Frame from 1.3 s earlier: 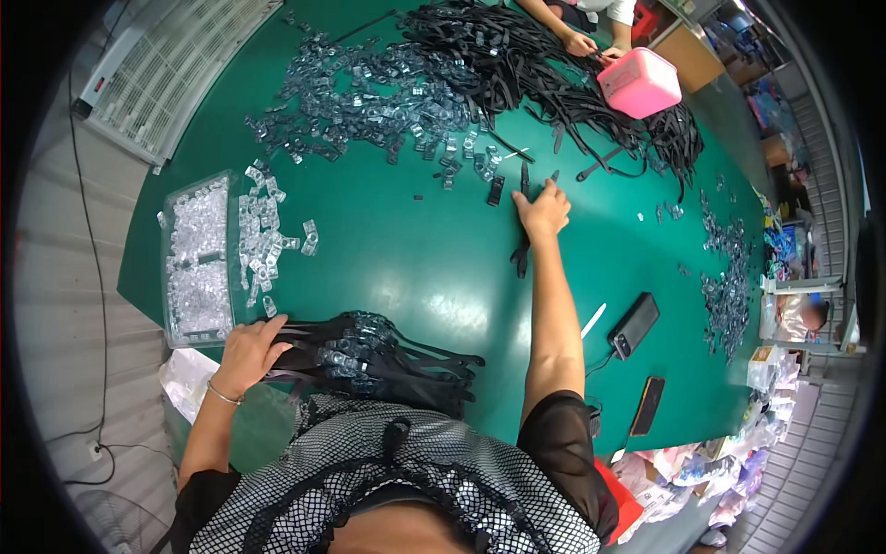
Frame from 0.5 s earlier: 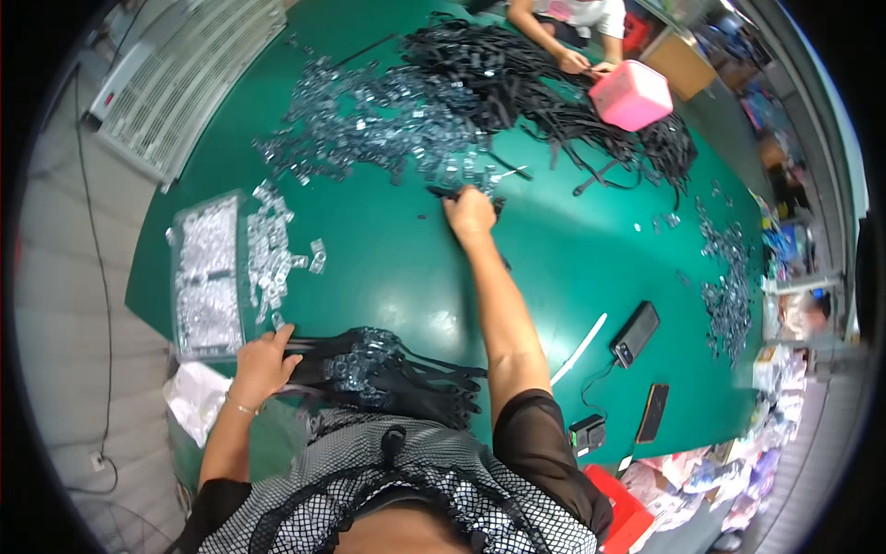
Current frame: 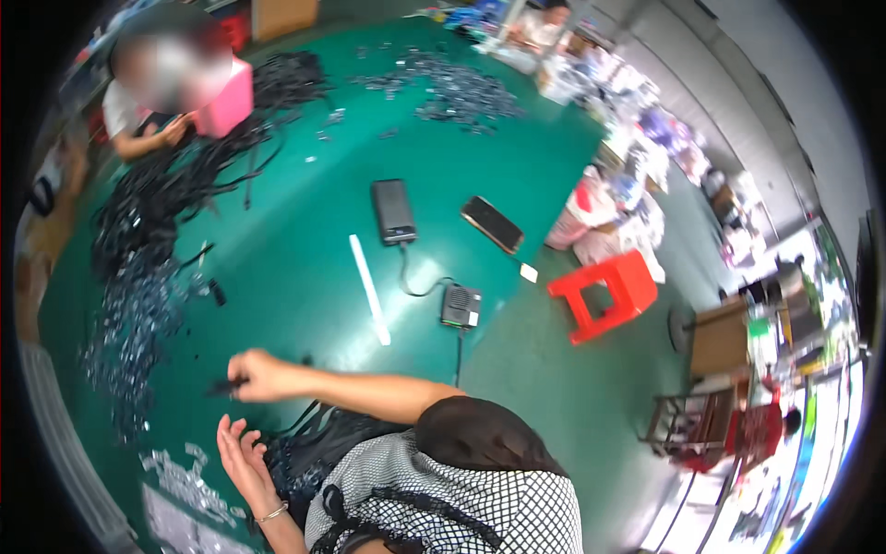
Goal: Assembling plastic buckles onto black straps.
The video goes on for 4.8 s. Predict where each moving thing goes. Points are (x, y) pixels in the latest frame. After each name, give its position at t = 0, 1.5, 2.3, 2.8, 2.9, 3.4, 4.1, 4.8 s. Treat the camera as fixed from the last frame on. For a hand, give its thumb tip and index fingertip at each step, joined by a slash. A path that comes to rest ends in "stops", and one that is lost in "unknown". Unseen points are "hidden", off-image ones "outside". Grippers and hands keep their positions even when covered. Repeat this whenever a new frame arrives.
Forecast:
black strap with plastic buckle: (230, 385) (314, 420) (312, 435) (310, 433) (318, 432) (315, 433) (316, 438) (318, 422)
left hand: (229, 433)/(228, 421) (292, 416)/(290, 425) (267, 447)/(286, 448) (293, 451)/(295, 449) (294, 453)/(295, 448) (283, 455)/(289, 444) (287, 463)/(293, 465) (315, 466)/(305, 463)
right hand: (236, 392)/(235, 379) (319, 429)/(310, 412) (313, 446)/(299, 430) (302, 440)/(305, 442) (303, 436)/(307, 442) (299, 428)/(295, 438) (304, 461)/(293, 447) (304, 451)/(318, 457)

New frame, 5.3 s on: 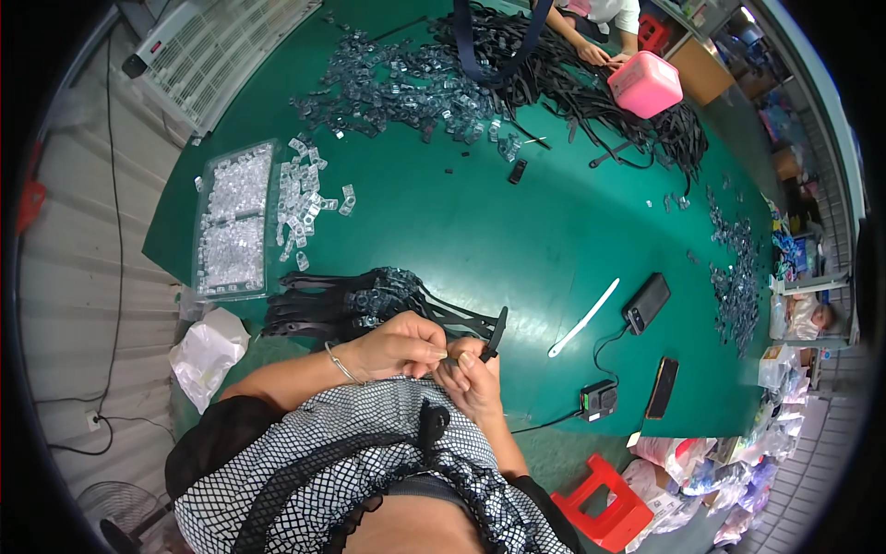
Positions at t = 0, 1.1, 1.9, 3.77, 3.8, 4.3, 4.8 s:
black strap with plastic buckle: (489, 346) (455, 311) (475, 314) (446, 319) stops
left hand: (437, 352)/(433, 363) (424, 288)/(433, 280) (466, 303)/(454, 323) (432, 300)/(434, 319) (432, 300)/(434, 320) (434, 305)/(439, 323) (440, 312)/(440, 320)
right hand: (466, 353)/(461, 373) (468, 326)/(467, 316) (491, 321)/(478, 320) (459, 322)/(449, 326) (461, 322)/(451, 327) (456, 321)/(449, 326) (454, 322)/(459, 315)

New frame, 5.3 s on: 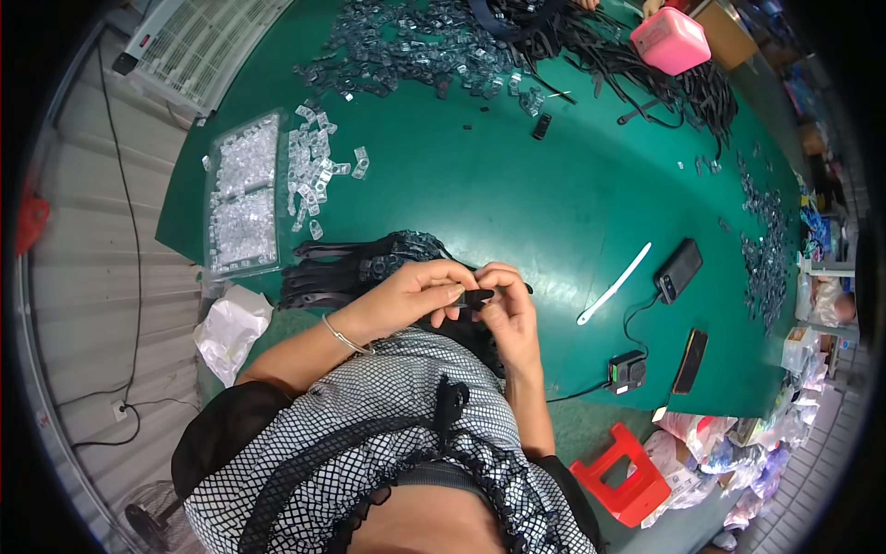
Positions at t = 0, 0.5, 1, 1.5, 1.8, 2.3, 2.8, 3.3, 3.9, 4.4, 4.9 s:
black strap with plastic buckle: (472, 299) (462, 306) (467, 302) (479, 298) (456, 307) (445, 327) (455, 323) (469, 307) (467, 307) (466, 293) (402, 281)
left hand: (460, 289)/(470, 290) (456, 294)/(454, 306) (456, 295)/(453, 301) (459, 299)/(457, 290) (458, 320)/(451, 314) (442, 321)/(428, 331) (443, 311)/(434, 328) (451, 297)/(448, 312) (446, 300)/(448, 314) (389, 297)/(401, 283) (343, 264)/(338, 254)
right hand: (478, 304)/(479, 289) (465, 311)/(467, 293) (468, 309)/(470, 291) (474, 302)/(486, 290) (464, 308)/(465, 325) (457, 315)/(456, 340) (472, 314)/(471, 338) (460, 319)/(470, 296) (461, 319)/(466, 298) (507, 314)/(511, 293) (450, 304)/(455, 285)

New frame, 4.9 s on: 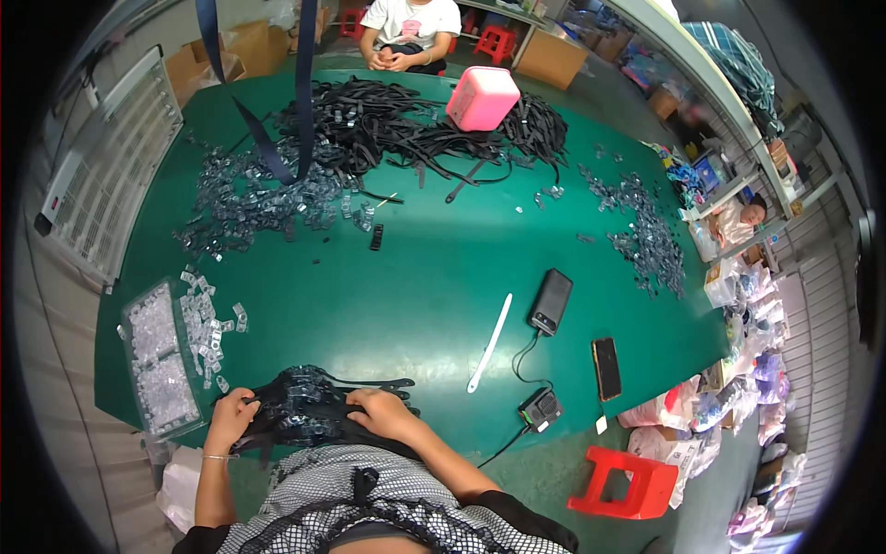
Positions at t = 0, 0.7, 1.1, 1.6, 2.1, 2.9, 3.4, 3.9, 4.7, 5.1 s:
left hand: (255, 406)/(249, 399) (260, 365)/(258, 360) (359, 315)/(361, 311) (409, 258)/(413, 256) (415, 249)/(421, 246) (406, 236)/(412, 236) stops
right hand: (353, 416)/(351, 400) (416, 328)/(425, 315) (409, 330)/(422, 314) (418, 329)/(424, 312) (425, 334)/(429, 319) (453, 192)/(459, 186) (448, 174)/(434, 157) stops

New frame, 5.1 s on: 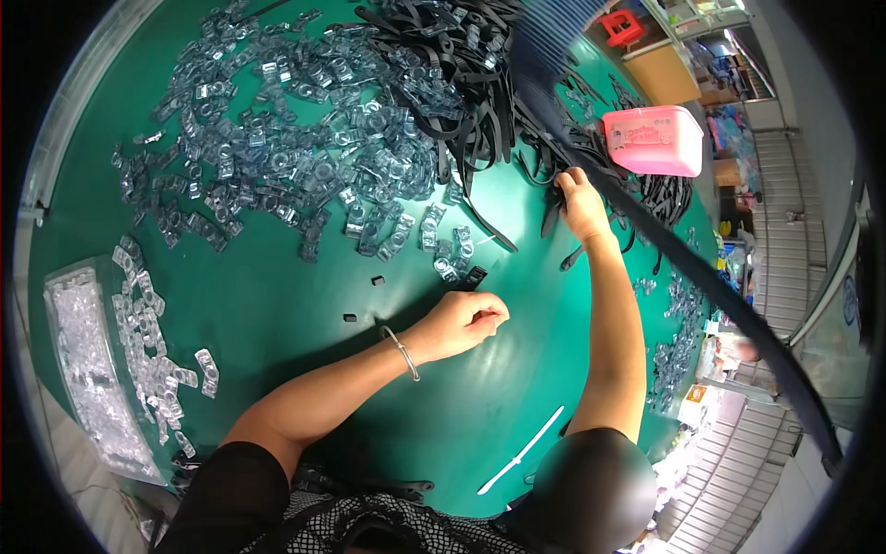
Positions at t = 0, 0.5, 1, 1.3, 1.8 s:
plain black strap: (554, 208) (559, 205) (565, 203) (567, 211) (570, 224)
right hand: (565, 204)/(559, 182) (568, 198)/(564, 188) (577, 200)/(569, 187) (585, 206)/(568, 185) (585, 212)/(573, 196)

